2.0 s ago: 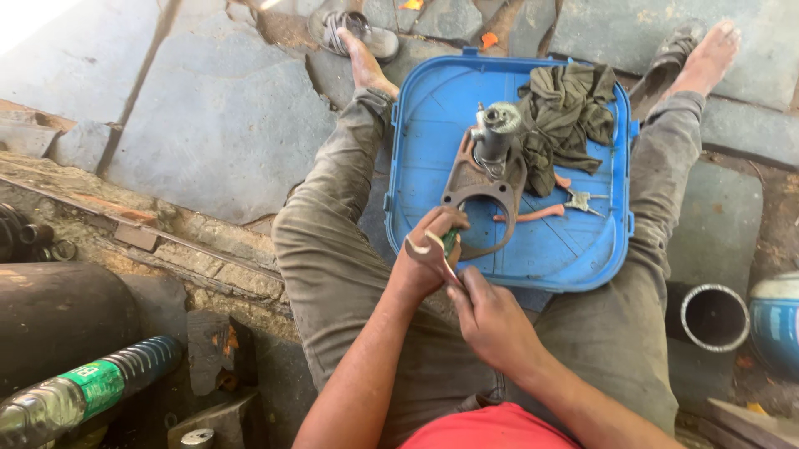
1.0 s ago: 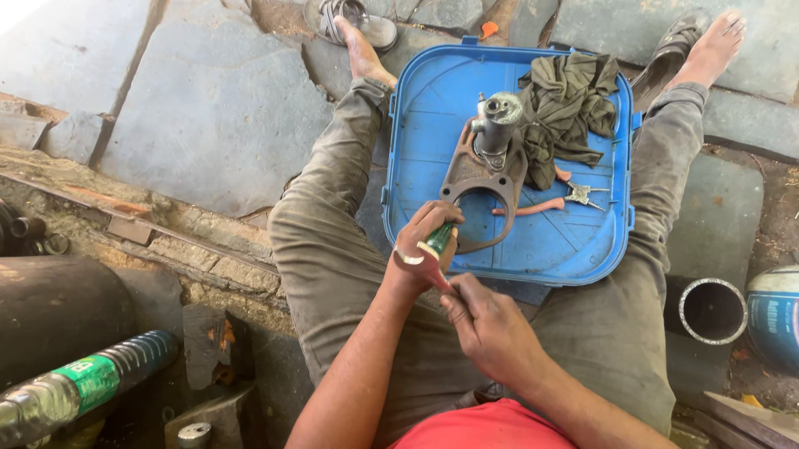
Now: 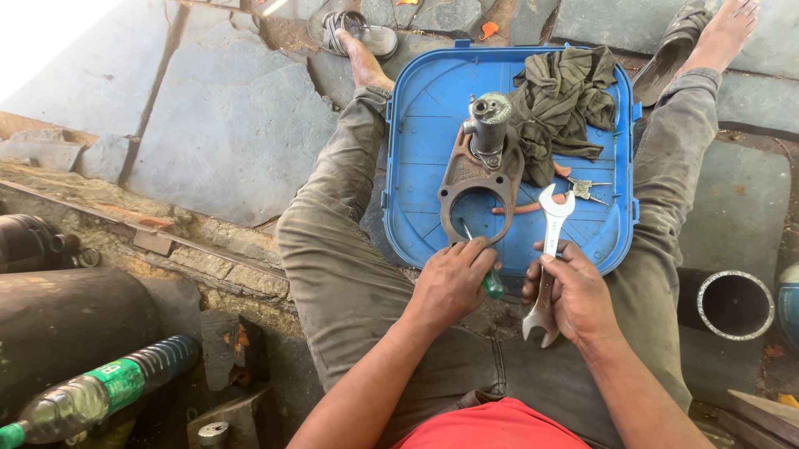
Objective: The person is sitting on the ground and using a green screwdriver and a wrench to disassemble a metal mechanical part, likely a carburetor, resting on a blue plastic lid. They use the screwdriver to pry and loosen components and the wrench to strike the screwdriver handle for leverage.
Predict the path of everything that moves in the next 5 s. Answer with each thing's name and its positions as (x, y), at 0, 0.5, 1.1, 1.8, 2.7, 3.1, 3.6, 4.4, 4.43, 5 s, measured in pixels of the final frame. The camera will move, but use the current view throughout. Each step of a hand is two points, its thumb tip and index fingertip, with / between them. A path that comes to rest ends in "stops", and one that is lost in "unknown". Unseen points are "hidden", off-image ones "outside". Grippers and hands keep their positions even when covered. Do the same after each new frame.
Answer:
green-handled screwdriver: (488, 274) (467, 248) (485, 158) (484, 178) (475, 175) (476, 171) (478, 173) (489, 164) stops
open-ended steel wrench: (548, 264) (550, 259) (558, 229) (548, 198) (541, 193) (534, 194) (537, 198) (563, 185) (564, 176) (567, 172)
left hand: (491, 273)/(492, 255) (486, 242)/(484, 236) (488, 180)/(493, 151) (480, 195)/(497, 186) (476, 191)/(484, 188) (476, 191)/(484, 188) (477, 191)/(485, 188) (486, 187)/(489, 180) stops
right hand: (548, 257)/(538, 248) (555, 261)/(537, 236) (551, 266)/(558, 220) (547, 251)/(548, 203) (545, 250)/(545, 198) (544, 246)/(544, 195) (543, 243)/(541, 189) (562, 227)/(564, 179) (560, 228)/(562, 180) (568, 227)/(577, 176)

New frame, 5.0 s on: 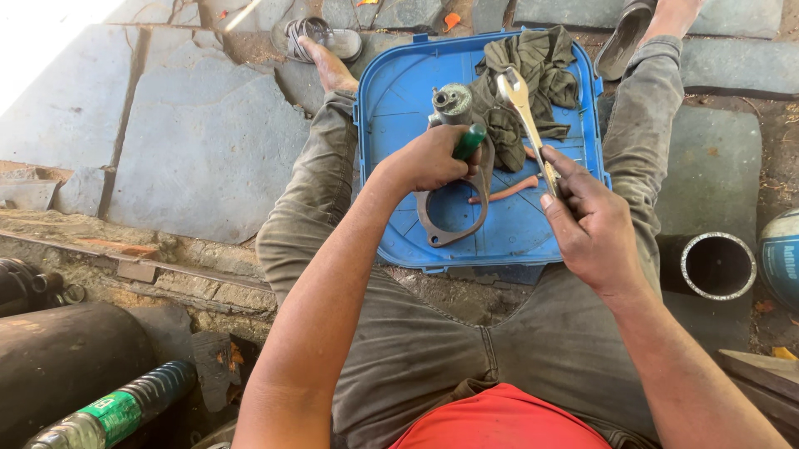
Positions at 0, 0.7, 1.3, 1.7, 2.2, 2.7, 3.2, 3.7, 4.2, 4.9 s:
open-ended steel wrench: (537, 147) (516, 175) (533, 153) (538, 148) (534, 162) (522, 173) (545, 143) (560, 140) (552, 148) (538, 161)
right hand: (544, 200)/(547, 150) (531, 215)/(529, 165) (539, 202)/(540, 153) (544, 203)/(549, 152) (535, 209)/(533, 159) (536, 212)/(536, 161) (546, 206)/(546, 157) (559, 194)/(569, 148) (557, 196)/(562, 154) (545, 204)/(545, 164)

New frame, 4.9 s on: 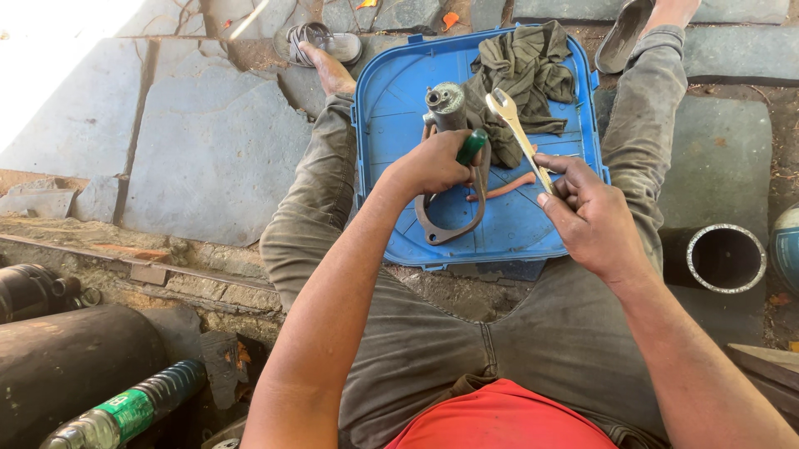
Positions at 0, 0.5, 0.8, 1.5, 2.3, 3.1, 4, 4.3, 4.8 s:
open-ended steel wrench: (531, 156) (534, 158) (533, 147) (530, 139) (511, 174) (517, 172) (515, 179) (528, 158) (522, 172)
right hand: (540, 199)/(539, 159) (545, 197)/(539, 158) (543, 195)/(539, 154) (536, 195)/(532, 154) (528, 213)/(518, 175) (532, 211)/(529, 175) (527, 212)/(525, 178) (541, 204)/(540, 169) (534, 213)/(531, 176)

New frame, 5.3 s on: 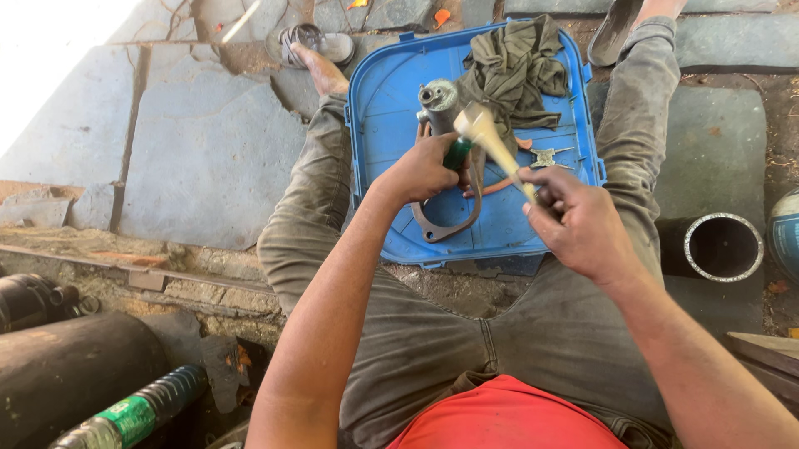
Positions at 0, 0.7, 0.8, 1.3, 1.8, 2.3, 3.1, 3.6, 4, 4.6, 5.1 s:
green-handled screwdriver: (456, 155) (365, 162) (366, 160) (374, 155) (377, 154) (379, 156) (363, 160) (352, 172) (352, 159) (358, 153) (361, 151)
open-ended steel wrench: (514, 173) (535, 164) (535, 172) (559, 205) stops
metal cylinder assembly with flange plate: (448, 163) (448, 163) (448, 163) (448, 163) (448, 163) (448, 163) (448, 163) (448, 163) (452, 165) (390, 95) (415, 116)
left hand: (455, 176)/(462, 165) (361, 140)/(367, 132) (357, 137)/(376, 134) (373, 136)/(386, 141) (379, 137)/(388, 143) (381, 141)/(390, 143) (354, 151)/(371, 152) (341, 157)/(356, 157) (346, 152)/(360, 152) (355, 146)/(365, 150) (357, 146)/(367, 150)
right hand: (525, 210)/(517, 177) (530, 191)/(526, 164) (526, 196)/(522, 170) (520, 214)/(515, 194) (518, 231)/(511, 209) (542, 225)/(544, 203) (535, 170)/(516, 140) (435, 134)/(437, 85) (434, 100)/(434, 106) (390, 69)/(389, 100) (385, 135)/(402, 133)

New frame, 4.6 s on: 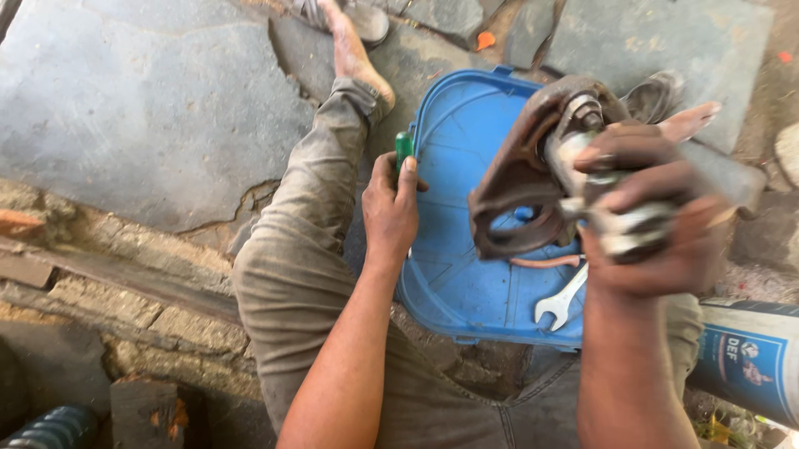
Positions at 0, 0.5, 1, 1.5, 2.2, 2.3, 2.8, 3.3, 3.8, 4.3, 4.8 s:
green-handled screwdriver: (404, 162) (406, 160) (409, 164) (410, 163) (413, 162) (413, 164) (409, 156) (419, 158) (434, 174) (442, 174) (453, 173)
metal cylinder assembly with flange plate: (568, 168) (565, 195) (579, 248) (540, 218) (614, 252) (612, 261) (544, 272) (510, 268) (526, 271) (529, 267) (543, 254)
left hand: (411, 157)/(409, 157) (411, 155)/(408, 157) (413, 157)/(410, 157) (415, 155)/(413, 159) (419, 156)/(417, 161) (418, 157)/(417, 162) (415, 154)/(413, 159) (428, 161)/(418, 158) (446, 187)/(426, 170) (455, 186)/(435, 170) (459, 190)/(442, 168)
right hand: (697, 204)/(608, 202) (587, 247)/(581, 237) (582, 330)/(651, 284) (560, 299)/(586, 231) (618, 331)/(617, 287) (605, 341)/(612, 298) (554, 331)/(550, 310) (532, 343)/(558, 276) (536, 341)/(637, 250) (580, 335)/(652, 241) (561, 297)/(596, 236)

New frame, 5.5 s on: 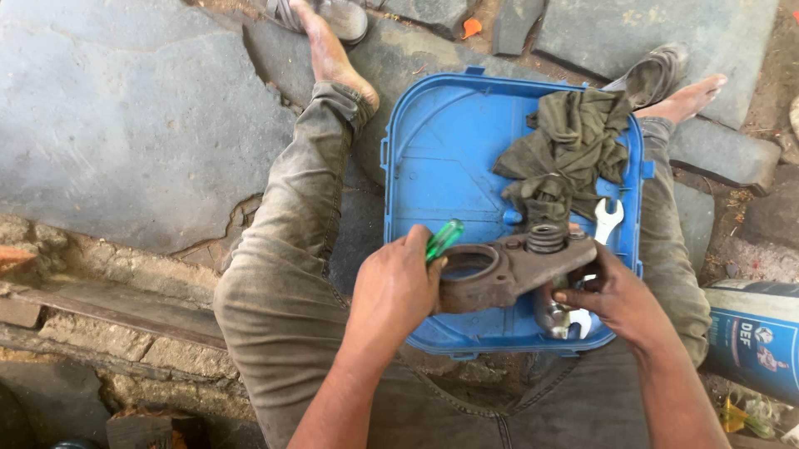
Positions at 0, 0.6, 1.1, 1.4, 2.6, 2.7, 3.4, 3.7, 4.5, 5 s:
green-handled screwdriver: (441, 243) (431, 233) (361, 263) (286, 341) (480, 223) (494, 225) (514, 244) (513, 234) (529, 252) (509, 248)
open-ended steel wrench: (595, 254) (597, 264) (684, 329) (696, 360) outside (746, 284) (628, 215) hidden hidden (695, 320)
metal cylinder assembly with flange plate: (522, 272) (519, 271) (523, 314) stops
left hand: (443, 257)/(422, 248) (440, 245)/(418, 232) (371, 250)/(374, 239) (302, 341)/(309, 301) (496, 249)/(496, 224) (495, 255)/(495, 225) (508, 267)/(507, 224) (501, 268)/(514, 209) (498, 274)/(540, 239) (484, 268)/(525, 233)
right hand: (559, 294)/(565, 244) (578, 275)/(598, 279) (632, 309)/(631, 272) (643, 323)/(636, 281) (697, 279)/(694, 269) (645, 246)/(642, 239) (677, 331)/(688, 336) (678, 346)/(687, 355) (709, 373)/(731, 392) (707, 382)/(724, 402)

